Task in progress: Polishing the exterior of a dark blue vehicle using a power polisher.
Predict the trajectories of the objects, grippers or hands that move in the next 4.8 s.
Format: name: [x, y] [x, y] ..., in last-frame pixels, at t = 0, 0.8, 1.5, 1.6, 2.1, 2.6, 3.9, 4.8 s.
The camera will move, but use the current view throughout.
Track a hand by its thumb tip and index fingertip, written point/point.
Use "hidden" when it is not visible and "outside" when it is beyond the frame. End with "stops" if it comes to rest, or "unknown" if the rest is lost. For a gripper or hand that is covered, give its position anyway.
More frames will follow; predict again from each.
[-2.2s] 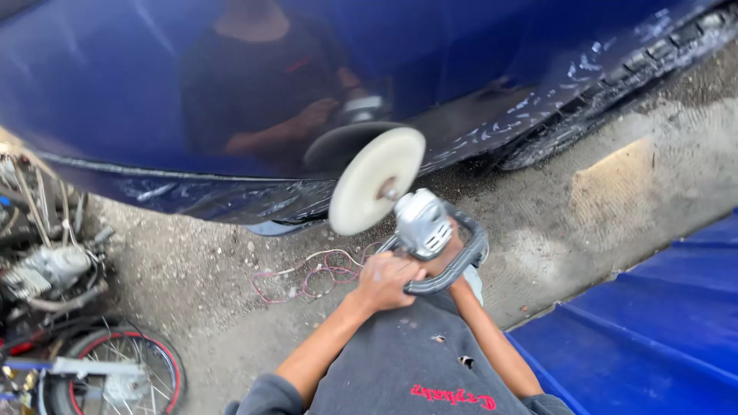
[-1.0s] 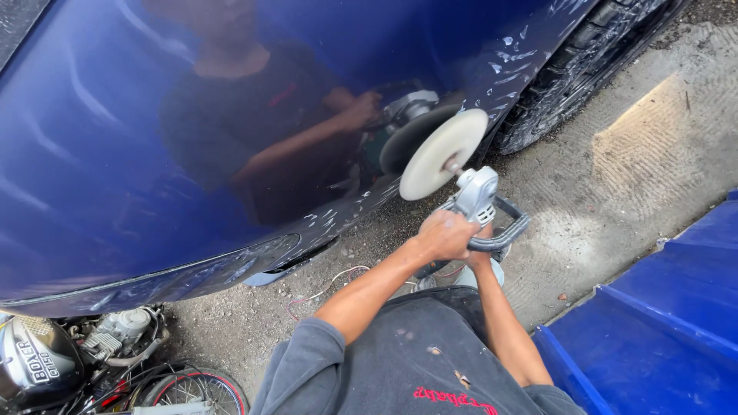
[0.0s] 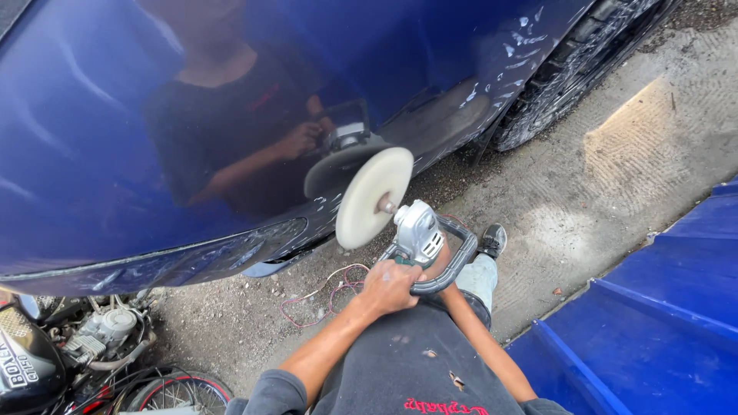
silver power polisher with white pad: [416, 226] [444, 200] [455, 184] [471, 173] [449, 193] [436, 205] [401, 212] [388, 213]
left hand: [417, 292]/[417, 279] [438, 268]/[435, 252] [441, 250]/[442, 237] [454, 239]/[456, 226] [441, 254]/[442, 243] [431, 270]/[433, 256] [408, 281]/[401, 273] [398, 282]/[391, 276]
right hand: [403, 265]/[425, 224] [428, 239]/[458, 200] [437, 225]/[472, 183] [450, 217]/[482, 180] [438, 234]/[458, 201] [424, 242]/[452, 203] [394, 248]/[424, 202] [383, 248]/[407, 201]

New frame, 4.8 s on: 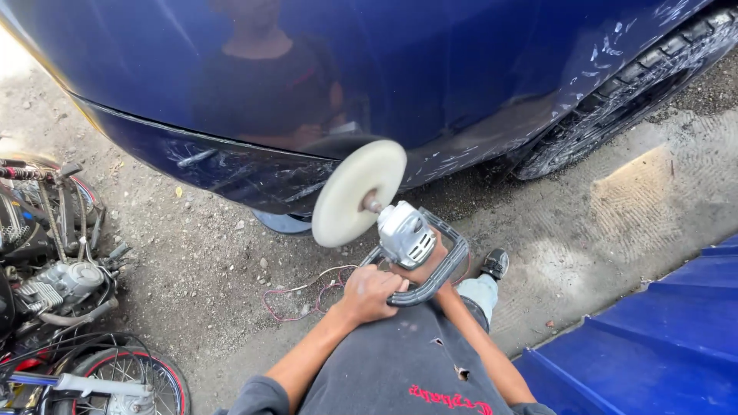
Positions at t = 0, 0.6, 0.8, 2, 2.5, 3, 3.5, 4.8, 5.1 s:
silver power polisher with white pad: [402, 229] [438, 220] [413, 229] [423, 210] [404, 211] [379, 219] [464, 202] [514, 174] [529, 151]
left hand: [402, 298]/[397, 290] [423, 275]/[426, 263] [403, 293]/[404, 281] [409, 268]/[410, 259] [396, 277]/[392, 266] [381, 281]/[366, 285] [445, 254]/[445, 245] [495, 231]/[497, 221] [509, 216]/[506, 210]
right hand: [391, 263]/[421, 222] [421, 255]/[448, 229] [400, 263]/[429, 231] [415, 250]/[448, 220] [394, 257]/[425, 219] [375, 259]/[401, 215] [444, 238]/[475, 217] [490, 215]/[523, 191] [503, 198]/[542, 165]

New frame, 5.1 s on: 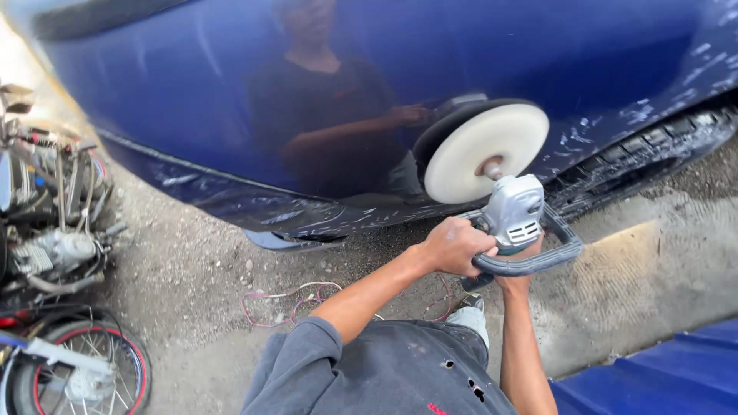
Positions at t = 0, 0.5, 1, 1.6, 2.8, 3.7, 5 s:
silver power polisher with white pad: [513, 204] [377, 218] [378, 219] [527, 196] [326, 237] [506, 215] [458, 264]
left hand: [484, 261]/[482, 254] [368, 277]/[349, 289] [371, 278]/[350, 292] [504, 258]/[493, 253] [320, 303]/[301, 323] [476, 274]/[462, 271] [473, 337]/[446, 310]
right hand: [482, 243]/[524, 220] [375, 254]/[412, 213] [379, 262]/[412, 221] [501, 234]/[539, 213] [342, 278]/[363, 233] [466, 251]/[508, 228] [422, 294]/[453, 269]

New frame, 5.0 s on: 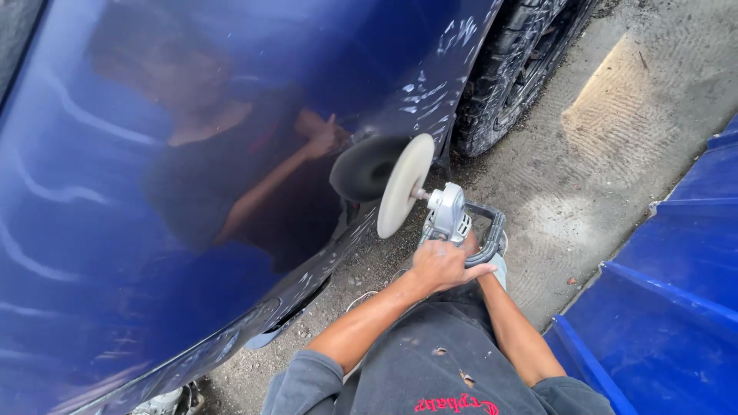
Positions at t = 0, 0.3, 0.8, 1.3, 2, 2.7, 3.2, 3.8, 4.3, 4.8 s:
silver power polisher with white pad: [445, 210] [462, 193] [480, 181] [450, 201] [468, 170] [462, 184] [459, 183] [425, 211] [456, 185] [477, 173]
left hand: [493, 271]/[459, 257] [514, 247]/[480, 234] [544, 226]/[509, 225] [504, 251]/[476, 229] [511, 228]/[481, 219] [508, 231]/[474, 229] [507, 242]/[472, 235] [455, 283]/[436, 265] [489, 246]/[467, 230] [529, 236]/[492, 222]
right hand: [430, 255]/[447, 214] [466, 276]/[480, 232] [517, 311]/[518, 267] [525, 316]/[516, 273] [536, 306]/[511, 272] [487, 207]/[465, 201] [516, 228]/[469, 210] [419, 242]/[436, 204] [474, 215]/[459, 205] [521, 217]/[494, 201]

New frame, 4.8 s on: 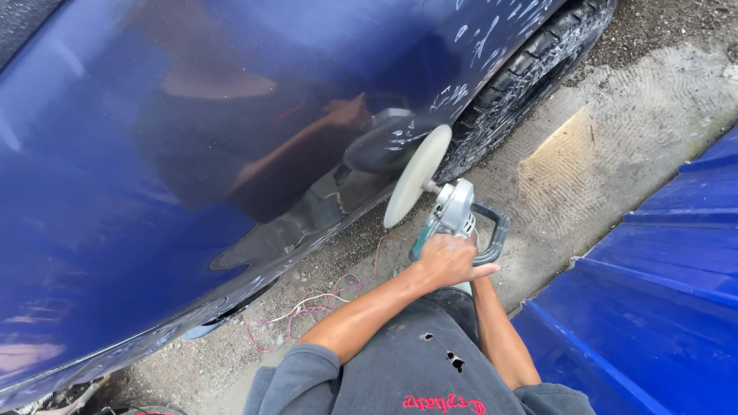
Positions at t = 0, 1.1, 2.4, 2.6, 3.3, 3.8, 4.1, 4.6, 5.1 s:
silver power polisher with white pad: [453, 205] [460, 202] [430, 193] [452, 174] [429, 180] [405, 201] [447, 166] [430, 182] [376, 211]
left hand: [498, 271]/[464, 252] [487, 268]/[452, 254] [445, 283]/[403, 267] [468, 265]/[425, 245] [448, 274]/[410, 255] [425, 286]/[385, 272] [463, 254]/[419, 234] [410, 234]/[399, 218] [366, 262]/[352, 254]
right hand: [482, 251]/[460, 233] [454, 226]/[456, 206] [414, 232]/[450, 189] [431, 212]/[468, 175] [410, 215]/[450, 175] [400, 233]/[417, 196] [416, 222]/[440, 183] [413, 225]/[443, 190] [377, 246]/[394, 202]

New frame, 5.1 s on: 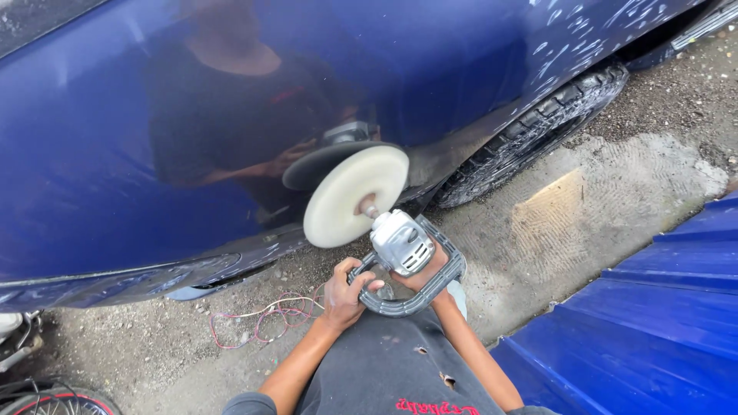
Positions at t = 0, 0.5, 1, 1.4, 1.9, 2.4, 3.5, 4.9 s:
silver power polisher with white pad: [398, 237] [490, 203] [439, 221] [404, 233] [504, 184] [427, 200] [497, 217] [439, 227]
left hand: [381, 285]/[370, 274] [464, 234]/[453, 230] [420, 258]/[400, 262] [387, 271]/[368, 278] [478, 219]/[454, 220] [406, 249]/[380, 252] [489, 249]/[472, 247] [431, 263]/[416, 267]
right hand: [390, 271]/[414, 233] [454, 236]/[489, 211] [411, 254]/[451, 219] [390, 268]/[414, 229] [468, 225]/[512, 200] [413, 239]/[460, 201] [468, 252]/[487, 229] [421, 263]/[455, 225]

